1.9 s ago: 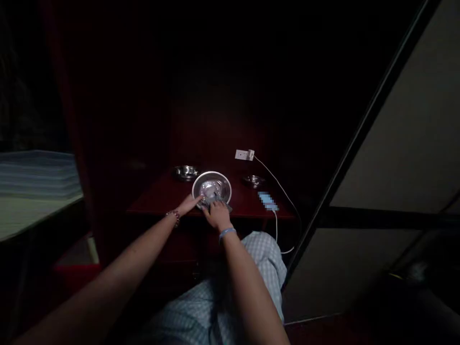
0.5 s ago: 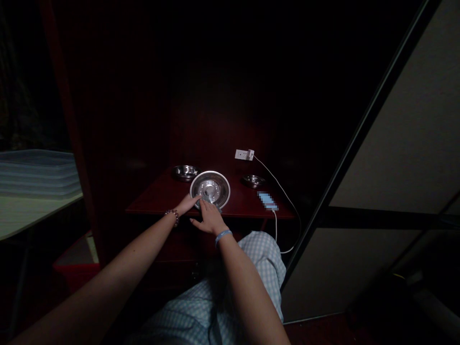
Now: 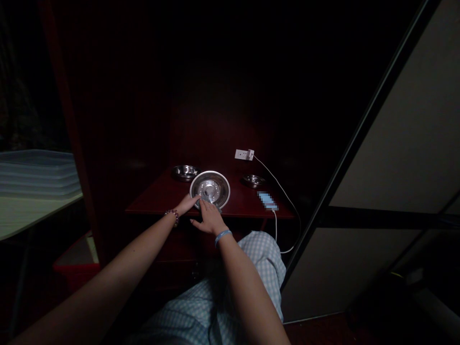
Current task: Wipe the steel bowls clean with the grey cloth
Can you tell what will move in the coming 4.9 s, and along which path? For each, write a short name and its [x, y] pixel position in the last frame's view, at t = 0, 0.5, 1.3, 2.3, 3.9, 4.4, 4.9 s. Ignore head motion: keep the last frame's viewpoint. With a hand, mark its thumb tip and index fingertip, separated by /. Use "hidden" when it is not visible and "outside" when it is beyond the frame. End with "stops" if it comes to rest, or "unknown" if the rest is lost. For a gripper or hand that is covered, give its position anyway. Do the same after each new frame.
grey cloth: [206, 199] [206, 199] [206, 199] [207, 199] [220, 197] [217, 194] [203, 196]
right hand: [191, 220]/[199, 200] [191, 221]/[200, 199] [192, 221]/[200, 199] [192, 215]/[200, 200] [210, 200]/[218, 193] [207, 199]/[215, 191] [198, 205]/[202, 195]

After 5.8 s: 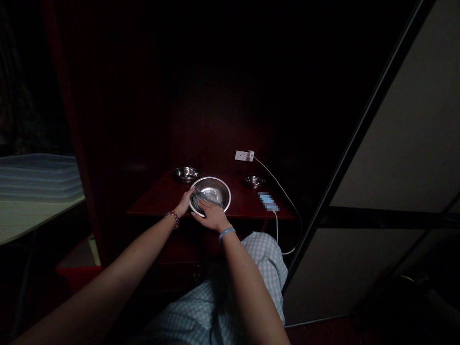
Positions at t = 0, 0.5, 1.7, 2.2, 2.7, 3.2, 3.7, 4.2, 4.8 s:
large steel bowl: [210, 196] [206, 192] [207, 187] [209, 189] [211, 187] [210, 188] [212, 190] [219, 187] [222, 189]
grey cloth: [201, 201] [205, 204] [222, 195] [222, 197] [216, 201] [216, 200] [224, 191] [232, 183] [223, 174]
right hand: [193, 213]/[197, 201] [198, 206]/[199, 204] [221, 194]/[225, 194] [221, 196]/[222, 197] [214, 199]/[213, 200] [213, 199]/[213, 199] unknown

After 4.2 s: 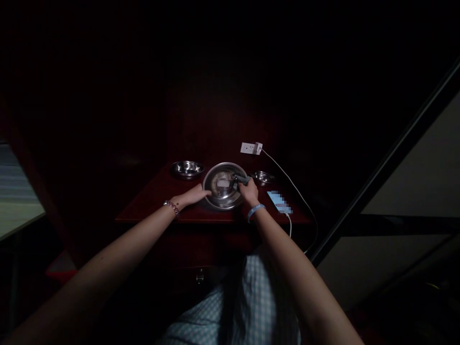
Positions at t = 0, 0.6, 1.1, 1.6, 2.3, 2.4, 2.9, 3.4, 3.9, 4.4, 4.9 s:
large steel bowl: [225, 186] [228, 189] [226, 192] [225, 170] [226, 166] [224, 167] [224, 168] [226, 172] [223, 167] stops
grey cloth: [239, 181] [229, 171] [230, 173] [238, 180] [234, 171] [233, 173] [233, 176] [238, 176] [230, 176] stops
left hand: [210, 189]/[214, 184] [219, 183]/[224, 172] [219, 182]/[222, 178] [221, 174]/[218, 173] [222, 170]/[221, 167] [220, 171]/[220, 168] [220, 174]/[221, 172] [218, 173]/[219, 173] [222, 172]/[227, 174] [223, 175]/[225, 177] [223, 175]/[226, 178]
right hand: [241, 183]/[243, 180] [235, 171]/[230, 170] [235, 174]/[231, 168] [235, 175]/[231, 176] [234, 169]/[232, 170] [232, 170]/[230, 170] [232, 173]/[229, 173] [238, 173]/[235, 174] [229, 173]/[226, 174] stops

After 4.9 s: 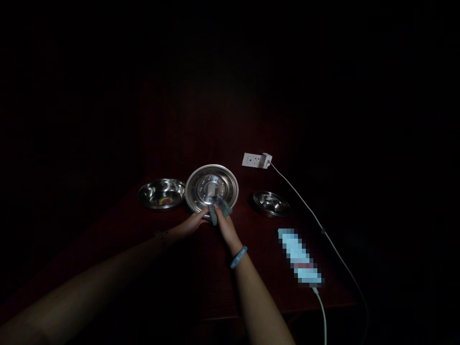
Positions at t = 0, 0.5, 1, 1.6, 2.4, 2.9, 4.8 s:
right hand: [216, 204]/[211, 203] [216, 204]/[211, 204] [216, 204]/[211, 204] [215, 204]/[211, 205] [216, 204]/[211, 204] [216, 204]/[211, 205] [226, 202]/[220, 203]

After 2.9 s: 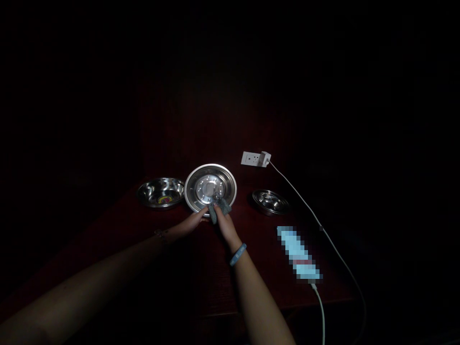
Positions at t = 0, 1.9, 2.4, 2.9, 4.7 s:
grey cloth: [218, 209] [225, 206] [225, 205] [224, 204] [231, 206]
left hand: [212, 205]/[216, 206] [214, 210]/[216, 213] [212, 209]/[216, 208] [210, 206]/[211, 208] [208, 207]/[210, 196]
right hand: [215, 203]/[210, 204] [225, 201]/[219, 202] unknown

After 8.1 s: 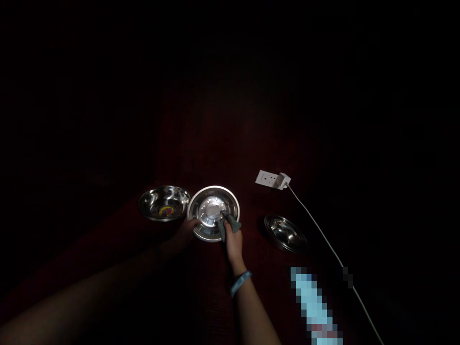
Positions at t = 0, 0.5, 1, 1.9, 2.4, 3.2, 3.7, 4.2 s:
large steel bowl: [213, 214] [215, 212] [216, 215] [217, 214] [219, 216] [222, 221] stops
grey cloth: [229, 224] [228, 222] [230, 229] [233, 228] [252, 226] [214, 233] [212, 235] [214, 237]
right hand: [226, 220]/[221, 222] [225, 220]/[221, 222] [227, 224]/[223, 226] [232, 223]/[227, 224] [243, 224]/[255, 216] [215, 244]/[216, 220] [213, 244]/[212, 220] [214, 244]/[213, 226]

